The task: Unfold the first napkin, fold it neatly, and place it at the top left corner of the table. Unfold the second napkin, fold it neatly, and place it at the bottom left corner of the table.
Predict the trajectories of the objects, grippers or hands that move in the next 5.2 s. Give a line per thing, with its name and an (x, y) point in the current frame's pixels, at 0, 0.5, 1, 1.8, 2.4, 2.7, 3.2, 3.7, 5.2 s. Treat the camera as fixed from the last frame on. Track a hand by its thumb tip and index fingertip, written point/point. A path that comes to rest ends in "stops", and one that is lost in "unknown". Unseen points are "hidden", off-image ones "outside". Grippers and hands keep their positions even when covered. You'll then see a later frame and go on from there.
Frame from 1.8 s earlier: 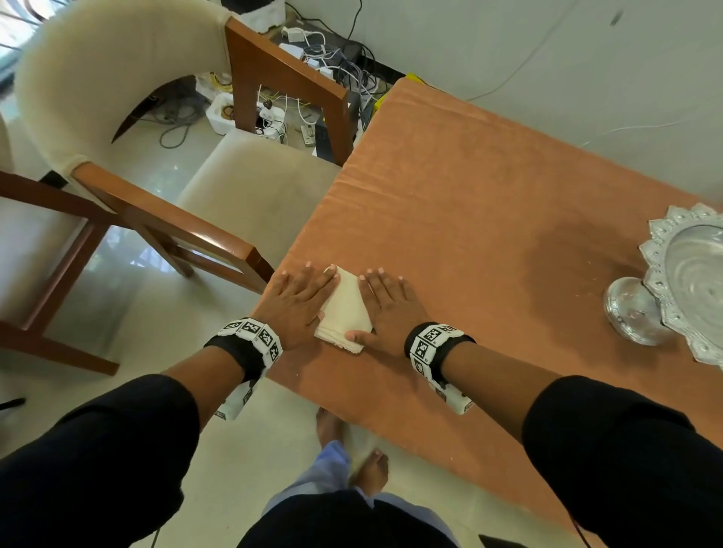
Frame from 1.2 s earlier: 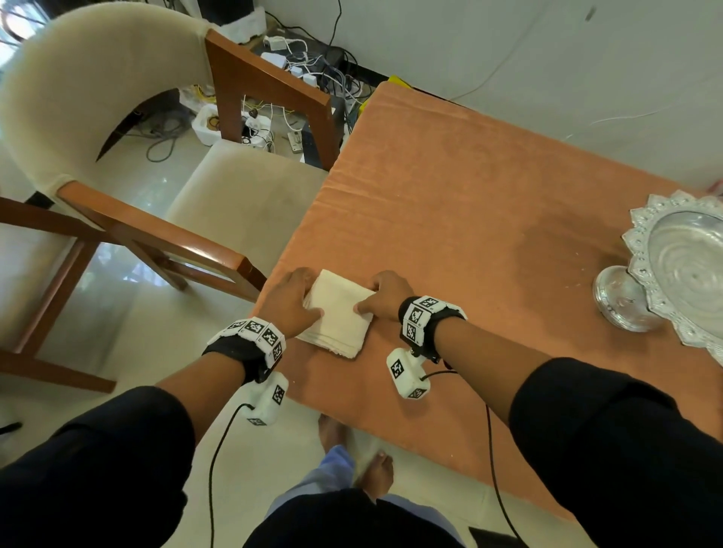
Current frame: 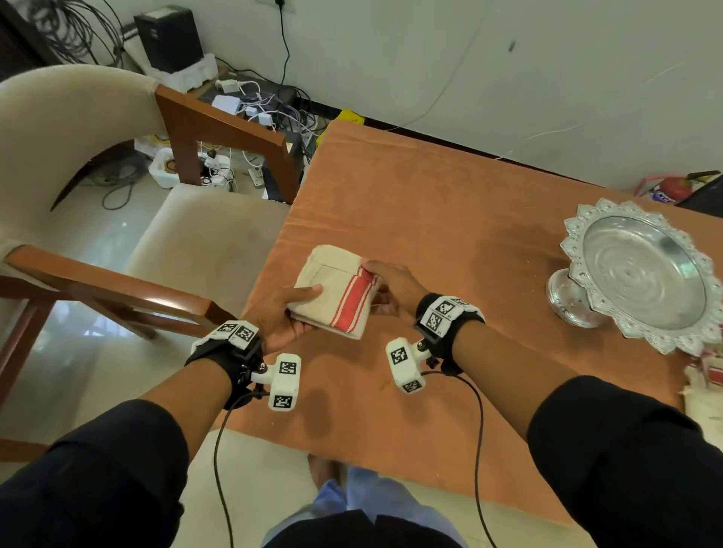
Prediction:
cream napkin with red stripes: (336, 292) (359, 279) (370, 209) (360, 153) (361, 141) stops
left hand: (321, 293)/(331, 285) (334, 262)/(338, 270) (358, 214)/(335, 186) (341, 159)/(348, 139) (343, 153)/(351, 129) (343, 158)/(346, 138) (348, 160)/(350, 139) (348, 161)/(354, 136) (650, 404)/(650, 403)
right hand: (361, 265)/(361, 277) (378, 269)/(380, 266) (388, 215)/(395, 210) (379, 154)/(378, 139) (378, 146)/(381, 126) (374, 152)/(378, 137) (362, 162)/(366, 145) (365, 154)/(368, 142) (691, 434)/(686, 415)

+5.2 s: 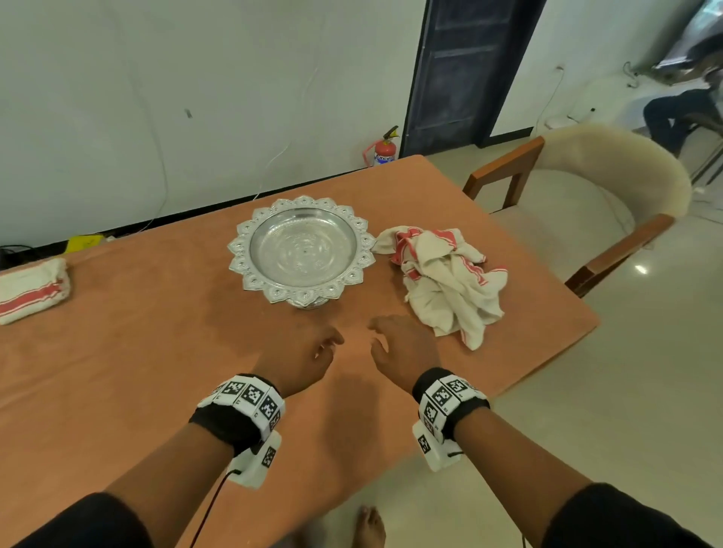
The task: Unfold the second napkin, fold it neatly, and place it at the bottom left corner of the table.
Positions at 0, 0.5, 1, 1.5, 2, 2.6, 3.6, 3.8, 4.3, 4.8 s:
cream napkin with red stripes: (438, 269) (438, 269) (448, 261) (444, 257) (452, 254) (461, 221) (392, 181) (353, 204) (65, 276) outside
left hand: (331, 348)/(340, 344) (391, 311)/(400, 309) (434, 264)/(424, 259) (430, 256)/(424, 258) (443, 212)/(437, 218) (452, 211)/(450, 217) (388, 103)/(385, 111) (375, 201)/(354, 161) outside outside
right hand: (374, 344)/(370, 331) (442, 322)/(440, 313) (469, 274)/(469, 268) (458, 256)/(454, 243) (449, 213)/(445, 217) (461, 139)/(460, 145) (428, 121)/(423, 130) (364, 111)/(357, 114) (47, 174)/(42, 188) outside

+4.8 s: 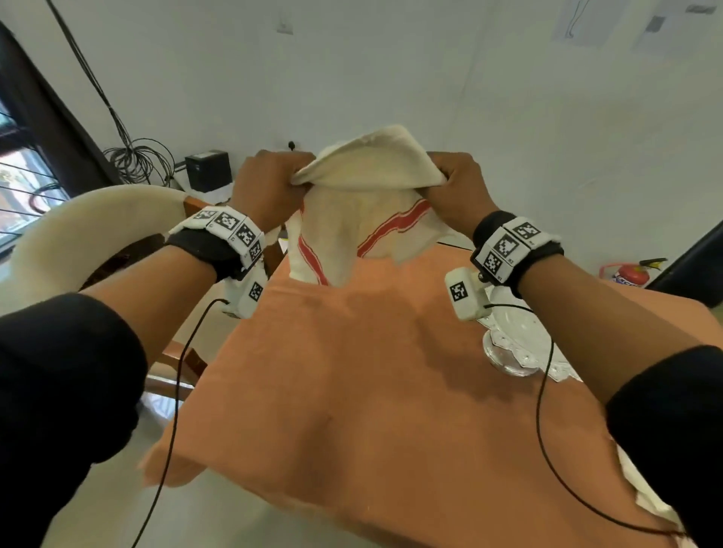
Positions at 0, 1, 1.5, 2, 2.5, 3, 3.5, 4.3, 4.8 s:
cream napkin with red stripes: (361, 206) (357, 364) (360, 385) (359, 391) (359, 393) (359, 393) (355, 404) (352, 389) (355, 364)
left hand: (302, 183)/(299, 193) (264, 446)/(272, 434) (258, 492)/(271, 479) (257, 500)/(267, 489) (282, 408)/(280, 409) (306, 308)/(300, 296) (319, 298)/(306, 298) (294, 282)/(298, 279) (296, 262)/(301, 260)
right hand: (421, 189)/(415, 190) (462, 428)/(443, 431) (483, 479)/(460, 482) (480, 491)/(462, 494) (422, 424)/(426, 423) (391, 311)/(387, 294) (381, 308)/(374, 294) (425, 300)/(420, 297) (443, 293)/(440, 291)

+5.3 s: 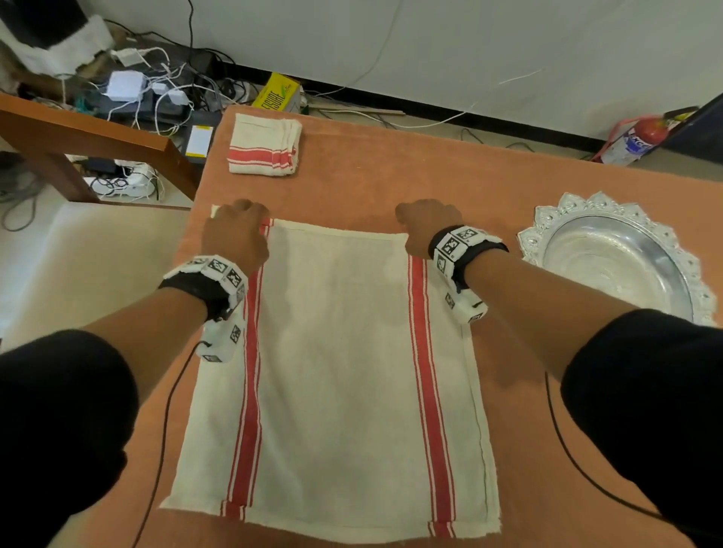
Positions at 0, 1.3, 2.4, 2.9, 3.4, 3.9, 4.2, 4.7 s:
left hand: (262, 244)/(264, 225) (211, 436)/(193, 460) outside/(384, 514) outside/(393, 527) (338, 441)/(334, 429) (248, 265)/(247, 252) (245, 241)/(249, 231) (249, 234)/(245, 221)
right hand: (415, 241)/(406, 228) (393, 509)/(395, 503) (468, 541)/(450, 517) (476, 542)/(462, 528) (424, 432)/(421, 416) (405, 280)/(405, 258) (418, 261)/(415, 241) (421, 249)/(420, 238)

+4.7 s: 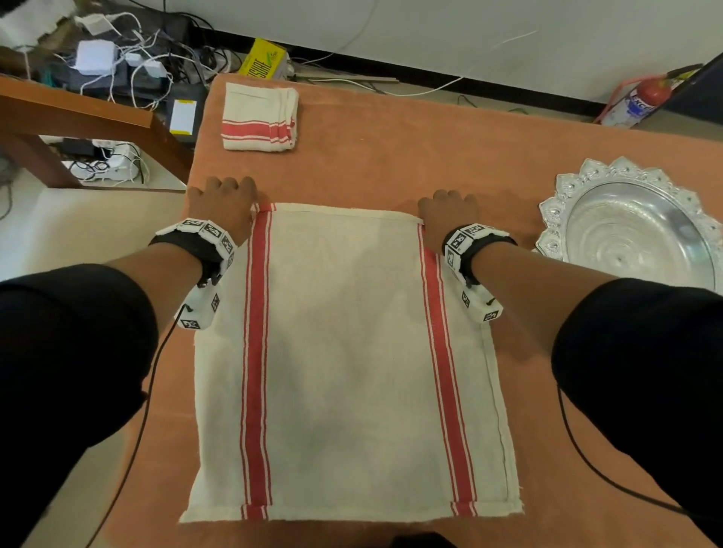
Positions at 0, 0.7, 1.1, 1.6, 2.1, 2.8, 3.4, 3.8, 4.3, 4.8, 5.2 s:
cream napkin with red stripes: (348, 353) (343, 396) (350, 432) (361, 470) (365, 482) (363, 472) (363, 467) (364, 462) (364, 458) (360, 440) (359, 449)
left hand: (249, 214)/(244, 200) (229, 264)/(224, 262) (217, 352)/(218, 348) (203, 458)/(205, 451) (188, 513)/(192, 512) (184, 531)/(187, 537) (191, 530)/(193, 532) (198, 533)/(201, 527) (197, 492)/(179, 503) (218, 479)/(194, 501) (181, 490)/(164, 518)
right hand: (431, 223)/(429, 212) (451, 292)/(443, 283) (486, 369)/(471, 361) (520, 443)/(499, 433) (533, 485)/(511, 478) (529, 515)/(521, 508) (537, 530)/(528, 519) (539, 535)/(533, 523) (509, 465)/(521, 448) (497, 452)/(516, 432) (505, 461)/(523, 458)

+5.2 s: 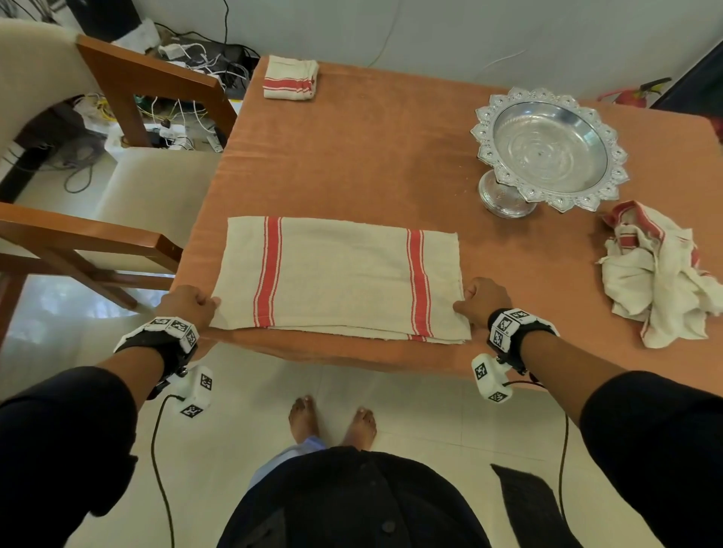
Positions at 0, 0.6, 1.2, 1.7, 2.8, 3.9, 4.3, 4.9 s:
left hand: (214, 301)/(201, 313) (280, 326)/(276, 316) (285, 323)/(286, 324) (288, 334)/(281, 335) (329, 324)/(329, 281) (345, 265)/(335, 230) (396, 273)/(398, 236) (370, 264)/(356, 227)
right hand: (456, 308)/(468, 301) (416, 333)/(424, 324) (417, 331)/(416, 332) (417, 343)/(420, 343) (413, 330)/(411, 295) (409, 264)/(418, 236) (409, 266)/(413, 241) (401, 252)/(408, 229)

